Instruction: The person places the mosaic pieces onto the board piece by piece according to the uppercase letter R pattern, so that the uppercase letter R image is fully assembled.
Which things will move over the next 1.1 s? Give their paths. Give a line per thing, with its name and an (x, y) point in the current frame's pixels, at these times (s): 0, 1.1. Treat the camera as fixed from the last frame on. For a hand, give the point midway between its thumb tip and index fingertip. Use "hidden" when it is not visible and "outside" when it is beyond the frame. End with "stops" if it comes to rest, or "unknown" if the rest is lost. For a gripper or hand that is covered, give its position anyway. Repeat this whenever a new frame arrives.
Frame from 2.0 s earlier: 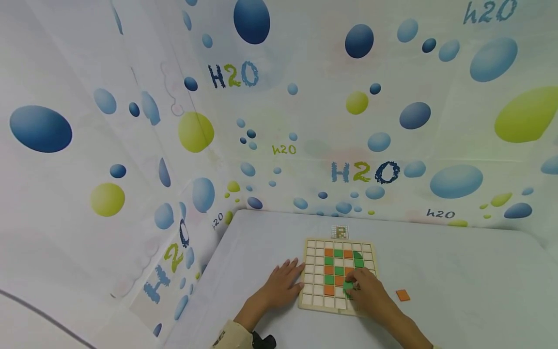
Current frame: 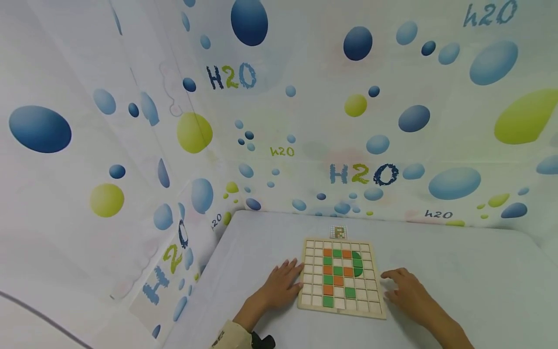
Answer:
right hand: (374, 288) (386, 299)

